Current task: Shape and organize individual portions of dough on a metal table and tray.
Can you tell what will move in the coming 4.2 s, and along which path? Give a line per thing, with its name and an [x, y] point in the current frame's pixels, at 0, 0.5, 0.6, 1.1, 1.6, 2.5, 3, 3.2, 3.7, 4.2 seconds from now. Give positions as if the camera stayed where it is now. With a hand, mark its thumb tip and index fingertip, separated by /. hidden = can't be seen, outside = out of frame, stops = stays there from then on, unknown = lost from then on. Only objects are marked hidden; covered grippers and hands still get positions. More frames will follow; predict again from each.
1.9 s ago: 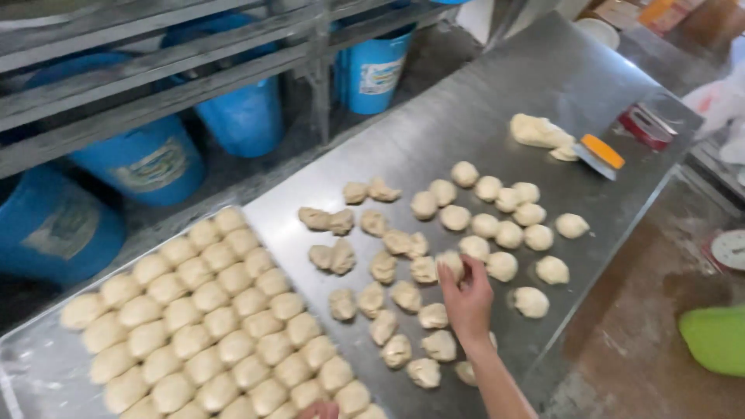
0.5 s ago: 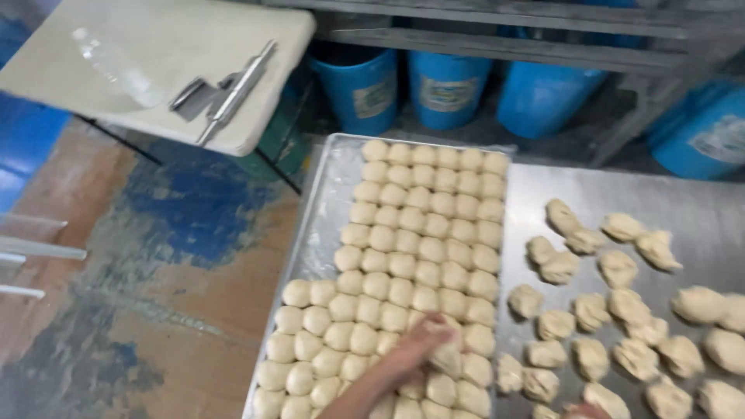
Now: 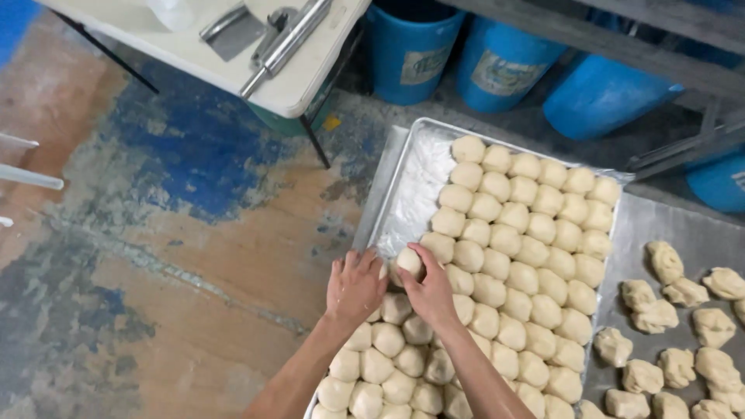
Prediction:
round dough ball: [409, 263] [494, 276] [524, 303] [518, 313] [524, 319] [524, 319] [524, 319] [524, 319] [524, 319] [519, 315]
left hand: [384, 285]/[378, 266] [347, 295]/[354, 285] [338, 306]/[343, 296] [373, 407]/[374, 383] [382, 388]/[383, 373] outside/[369, 407] [388, 368]/[387, 348] [392, 360]/[391, 345] [403, 319]/[398, 308] [391, 327]/[394, 307]
right hand: [400, 275]/[408, 248] [491, 283]/[498, 256] [512, 306]/[521, 279] [493, 354]/[504, 333] [411, 363]/[410, 348] [437, 364]/[432, 353] [456, 369]/[450, 358] [459, 369]/[453, 357] [474, 367]/[467, 355] [515, 329]/[532, 304]

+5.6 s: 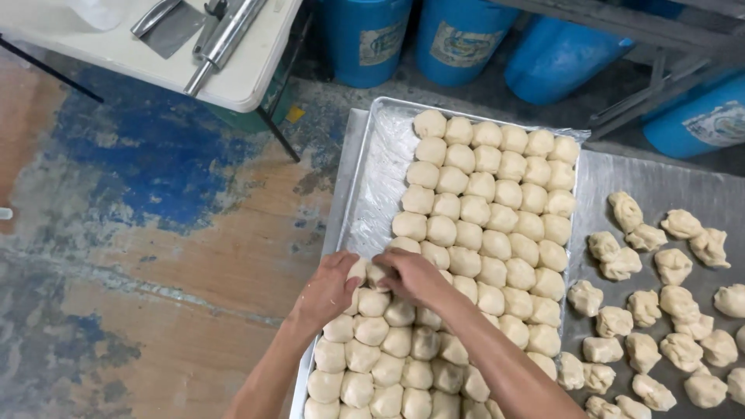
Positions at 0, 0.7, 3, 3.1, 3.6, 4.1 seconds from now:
round dough ball: [355, 270] [360, 271] [360, 303] stops
round dough ball: hidden hidden [403, 264] [372, 241] hidden hidden
round dough ball: hidden hidden [531, 323] [468, 294] [382, 251] [379, 257]
left hand: [357, 279]/[356, 256] [356, 277]/[358, 256] [428, 265]/[408, 254] [386, 245]/[371, 231] [358, 244]/[360, 226] [346, 255]/[340, 247]
right hand: [381, 284]/[375, 261] [377, 273]/[384, 260] [535, 334]/[523, 299] [462, 303]/[460, 271] [384, 267]/[380, 243] [380, 270]/[383, 248]

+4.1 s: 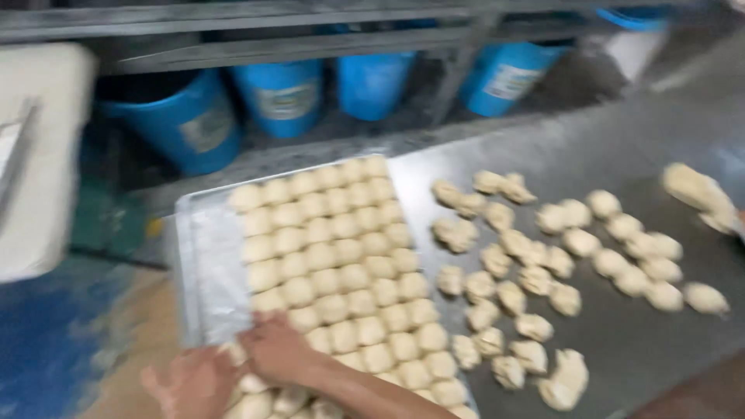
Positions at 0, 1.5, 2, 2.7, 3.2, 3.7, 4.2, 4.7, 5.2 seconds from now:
round dough ball: [610, 263] [286, 356] [225, 316] [185, 329] hidden hidden hidden [300, 320] hidden
round dough ball: [631, 280] hidden [201, 287] [214, 309] [226, 324] [254, 319] [285, 314] [318, 309] hidden
round dough ball: [663, 296] [663, 296] [663, 296] [663, 296] [663, 296] [663, 296] [686, 299] [585, 330] [225, 294]
round dough ball: [704, 299] [704, 299] [704, 299] [704, 299] [704, 299] [704, 299] [705, 301] [569, 295] [401, 288]
left hand: [223, 360]/[215, 354] [301, 330]/[291, 318] [263, 311]/[243, 300] [225, 338]/[218, 322] [234, 334]/[226, 313] [301, 305]/[294, 291] [711, 330]/[702, 304] [584, 306]/[597, 316] [238, 274]/[234, 281]

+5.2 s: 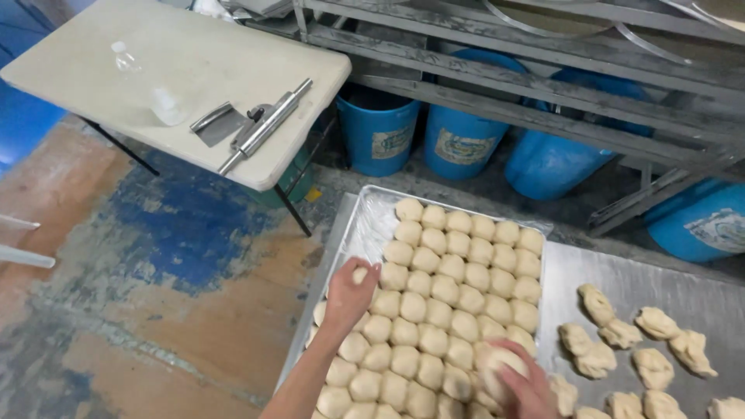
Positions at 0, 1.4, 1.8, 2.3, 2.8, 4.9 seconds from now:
round dough ball: [501, 367] hidden hidden [382, 288] hidden hidden
round dough ball: hidden outside outside outside [370, 234] [374, 255]
round dough ball: outside outside [725, 418] [436, 357] [351, 236] [351, 252]
round dough ball: outside outside outside outside hidden [385, 276]
round dough ball: outside outside outside hidden hidden [511, 398]
left hand: [378, 266]/[370, 269] [532, 376]/[534, 359] outside/[722, 403] [460, 353]/[451, 348] [355, 250]/[347, 224] [401, 282]/[390, 260]
right hand: [505, 371]/[497, 345] outside outside outside [367, 243]/[381, 224] [496, 397]/[492, 362]

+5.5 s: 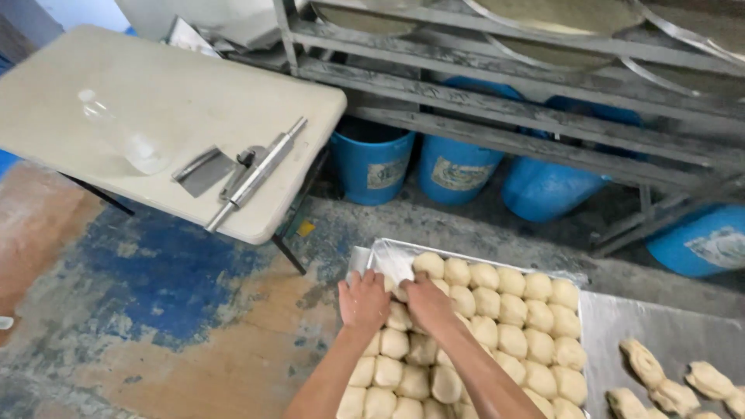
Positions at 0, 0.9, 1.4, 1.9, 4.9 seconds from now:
round dough ball: outside outside outside [397, 280] [435, 262]
round dough ball: hidden outside hidden hidden [451, 264]
left hand: [387, 295]/[377, 280] outside outside [409, 276]/[401, 270] [612, 329]/[611, 287]
right hand: [408, 302]/[401, 287] outside unknown

